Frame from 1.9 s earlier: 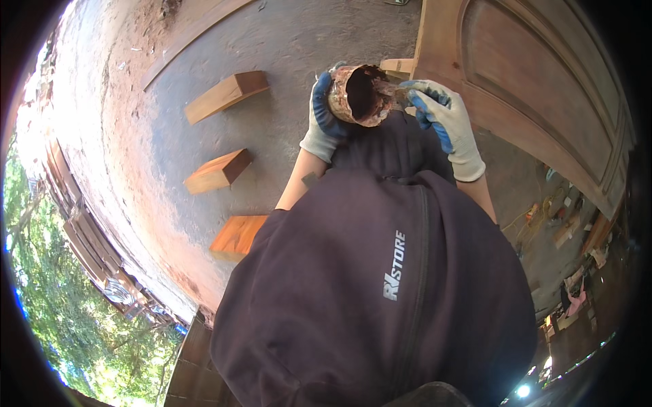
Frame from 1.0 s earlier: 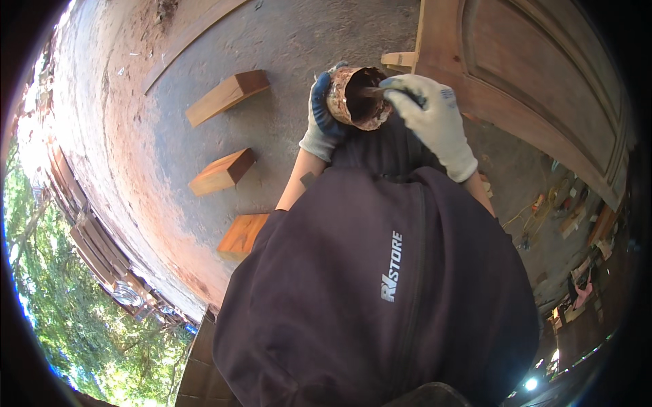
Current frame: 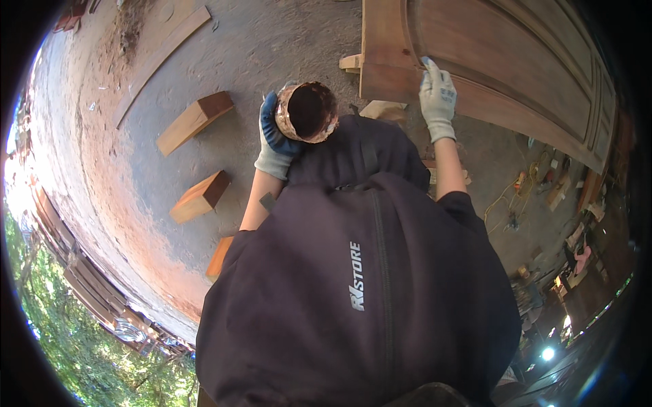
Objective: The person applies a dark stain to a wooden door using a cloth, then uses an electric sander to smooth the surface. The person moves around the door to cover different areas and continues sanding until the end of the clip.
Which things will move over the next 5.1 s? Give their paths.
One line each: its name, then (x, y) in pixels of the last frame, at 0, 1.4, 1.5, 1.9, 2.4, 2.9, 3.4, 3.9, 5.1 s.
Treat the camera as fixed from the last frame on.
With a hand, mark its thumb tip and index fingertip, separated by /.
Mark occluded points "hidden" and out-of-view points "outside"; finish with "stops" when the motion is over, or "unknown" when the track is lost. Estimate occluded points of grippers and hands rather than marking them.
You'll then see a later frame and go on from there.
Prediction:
small putty knife: (418, 62) (409, 56) (410, 56) (411, 62) (415, 48) (416, 53) (412, 54) (418, 57) (419, 57)
right hand: (424, 72)/(426, 57) (409, 71)/(410, 60) (411, 70)/(412, 59) (416, 75)/(415, 62) (426, 52)/(421, 44) (429, 60)/(422, 48) (425, 66)/(419, 52) (425, 73)/(421, 58) (430, 64)/(424, 53)

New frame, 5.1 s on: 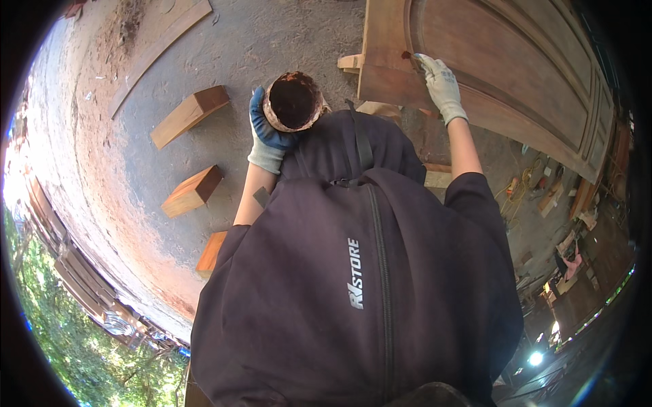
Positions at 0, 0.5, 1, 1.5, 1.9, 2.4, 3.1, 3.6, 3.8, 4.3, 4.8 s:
crusted cup of dark wood filler: (293, 102) (288, 100) (290, 96) (288, 95) (287, 95) (285, 95) (282, 96) (266, 108) (257, 76) outside outside
small putty knife: (415, 59) (418, 62) (415, 61) (414, 55) (426, 57) (408, 57) (424, 73) (410, 46) (389, 37) outside outside
right hand: (425, 66)/(419, 55) (432, 72)/(422, 58) (424, 68)/(422, 58) (421, 65)/(419, 53) (429, 65)/(430, 53) (414, 71)/(413, 58) (426, 82)/(424, 74) (420, 54)/(412, 50) (396, 47)/(388, 44) outside outside

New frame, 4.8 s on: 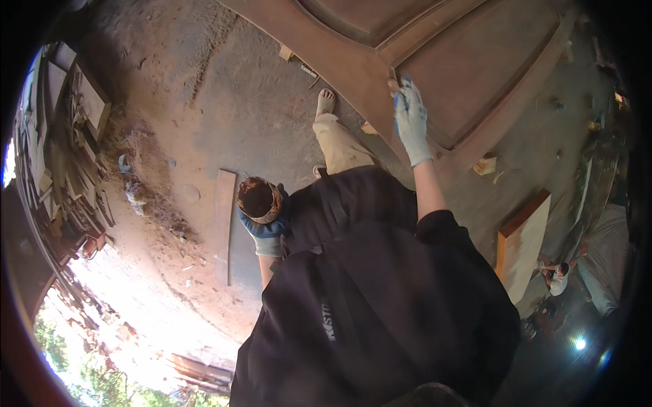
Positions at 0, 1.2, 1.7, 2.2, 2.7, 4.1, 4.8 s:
crusted cup of dark wood filler: (260, 199) (266, 94) (221, 125) (197, 130) (202, 88) (167, 17) (169, 15)
small putty knife: (394, 83) (351, 86) (289, 54) (272, 22) (301, 34) (303, 18) (305, 22)
left hand: (238, 202)/(253, 184) (233, 90)/(264, 77) (197, 127)/(214, 112) (176, 137)/(196, 116) (178, 91)/(204, 75) (150, 7)/(180, 6) (154, 6)/(182, 5)
right hand: (395, 94)/(398, 89) (360, 90)/(366, 88) (295, 55)/(303, 50) (277, 25)/(285, 22) (307, 39)/(306, 35) (294, 31)/(308, 22) (290, 36)/(304, 28)

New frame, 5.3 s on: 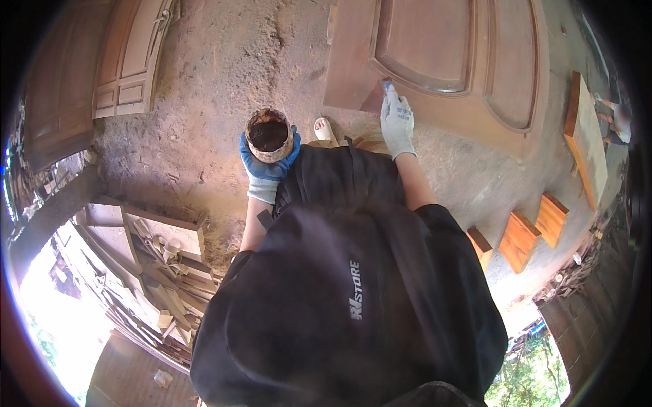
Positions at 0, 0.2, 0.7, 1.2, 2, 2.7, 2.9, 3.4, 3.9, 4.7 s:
small putty knife: (386, 84) (385, 84) (391, 88) (385, 80) (393, 80) (384, 82) (381, 93) (380, 114) (342, 117) (357, 112)
right hand: (385, 97)/(390, 83) (383, 100)/(385, 87) (392, 94)/(394, 85) (384, 92)/(387, 83) (390, 91)/(393, 79) (384, 93)/(386, 85) (384, 100)/(384, 91) (380, 120)/(380, 107) (352, 121)/(356, 103) (361, 122)/(360, 110)

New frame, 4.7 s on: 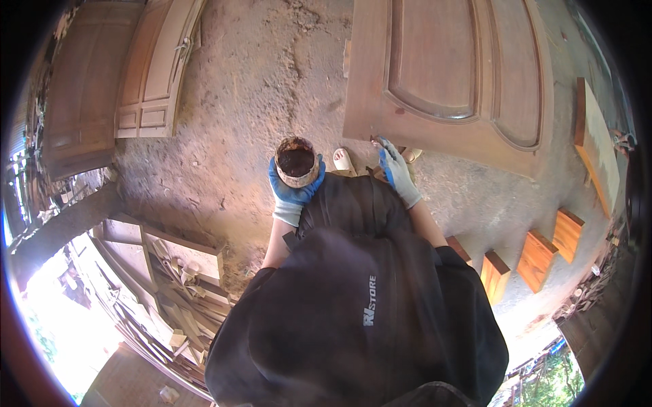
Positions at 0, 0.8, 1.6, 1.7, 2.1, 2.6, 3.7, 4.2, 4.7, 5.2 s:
crusted cup of dark wood filler: (296, 162) (302, 157) (393, 146) (397, 148) (404, 145) (410, 135) (414, 135) stops
small putty knife: (376, 142) (383, 134) (468, 71) (466, 67) (469, 70) (496, 82) (482, 64) (485, 61) stops
left hand: (271, 158)/(301, 147) (281, 152)/(303, 141) (382, 136)/(397, 132) (386, 139)/(400, 135) (394, 135)/(404, 130) (396, 125)/(411, 120) stops
right hand: (380, 152)/(378, 141) (390, 142)/(388, 132) (470, 80)/(471, 77) (466, 77)/(468, 75) (470, 77)/(470, 73) (496, 87)/(494, 80) (484, 74)/(483, 65) stops

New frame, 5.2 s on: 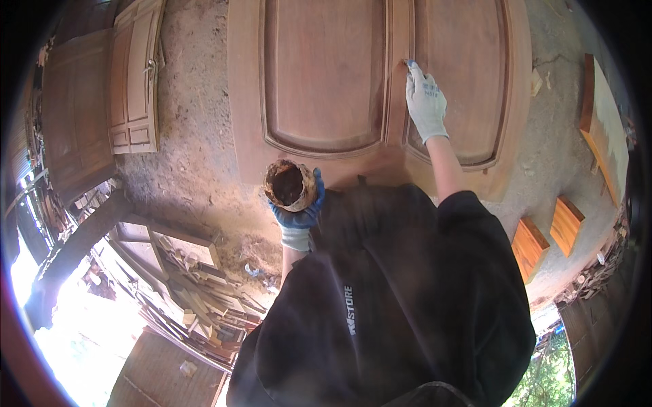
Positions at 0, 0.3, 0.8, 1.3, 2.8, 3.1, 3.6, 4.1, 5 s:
crusted cup of dark wood filler: (289, 185) (290, 185) (291, 184) (290, 185) (463, 214) (511, 238) (559, 229) (585, 200) (612, 131)
small putty knife: (407, 63) (405, 60) (402, 63) (375, 130) (507, 253) (523, 266) (566, 249) (595, 215) hidden
left hand: (267, 185)/(289, 167) (268, 185)/(290, 167) (270, 184)/(290, 168) (266, 183)/(286, 168) (456, 197)/(473, 205) (517, 220)/(521, 229) (566, 210)/(566, 223) (590, 191)/(587, 193) (611, 116)/(613, 123)
right hand: (407, 79)/(409, 65) (405, 77)/(406, 62) (401, 81)/(402, 67) (372, 138)/(376, 129) (505, 260)/(504, 253) (520, 272)/(518, 268) (567, 255)/(568, 250) (595, 222)/(597, 215) (617, 139)/(613, 133)

